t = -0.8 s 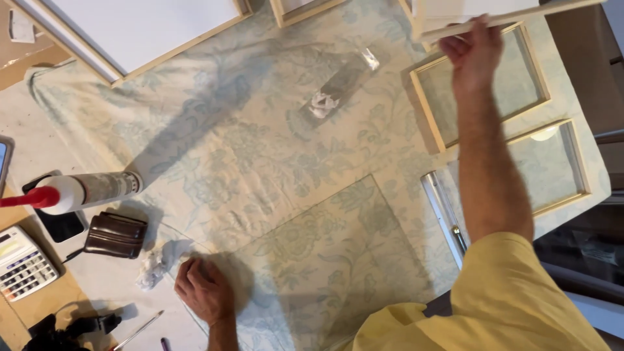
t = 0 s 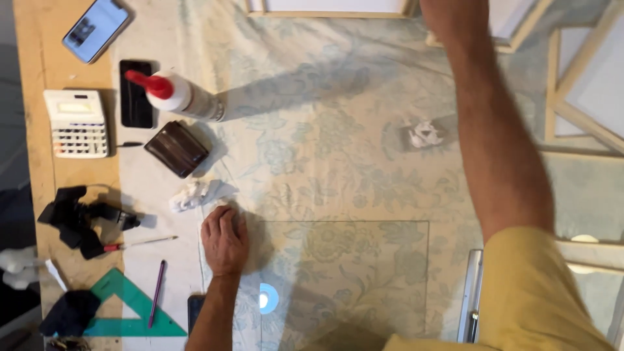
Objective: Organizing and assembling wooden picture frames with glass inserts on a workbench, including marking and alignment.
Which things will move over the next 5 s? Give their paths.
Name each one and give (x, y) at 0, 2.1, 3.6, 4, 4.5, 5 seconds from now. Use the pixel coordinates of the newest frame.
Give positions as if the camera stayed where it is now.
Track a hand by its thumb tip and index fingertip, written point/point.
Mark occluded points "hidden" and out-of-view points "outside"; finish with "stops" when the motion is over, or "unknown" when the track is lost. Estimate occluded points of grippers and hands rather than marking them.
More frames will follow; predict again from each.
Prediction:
light wooden picture frame: hidden (418, 72) (329, 280) (332, 284) stops
white backing sheet: hidden (417, 76) (329, 284) (333, 292) stops
left hand: (242, 216)/(233, 211) (243, 213)/(235, 209) (260, 278)/(254, 254) (265, 280)/(257, 255) (261, 287)/(256, 261) (257, 282)/(255, 261)

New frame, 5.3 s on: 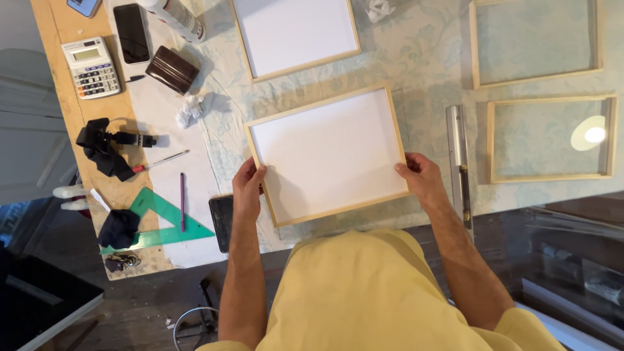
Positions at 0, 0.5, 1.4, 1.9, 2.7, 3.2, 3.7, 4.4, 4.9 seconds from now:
light wooden picture frame: (328, 155) (320, 111) (342, 118) (375, 145) (340, 153) (319, 178) (315, 180) (316, 177) (317, 171)
white backing sheet: (328, 155) (320, 110) (278, 45) (278, 45) hidden hidden hidden hidden hidden
left hand: (264, 166)/(260, 156) (258, 132)/(246, 118) (275, 106)/(271, 90) (350, 99)/(365, 83) (292, 170)/(284, 151) (275, 198)/(266, 184) (283, 242)/(274, 226) (288, 238)/(272, 216) (275, 211)/(269, 192)
right hand: (395, 167)/(401, 158) (390, 117)/(397, 109) (398, 158)/(403, 155) (390, 216)/(385, 223) (396, 198)/(399, 187) (368, 219)/(373, 207) (359, 227)/(371, 203) (379, 207)/(388, 192) (411, 184)/(419, 174)

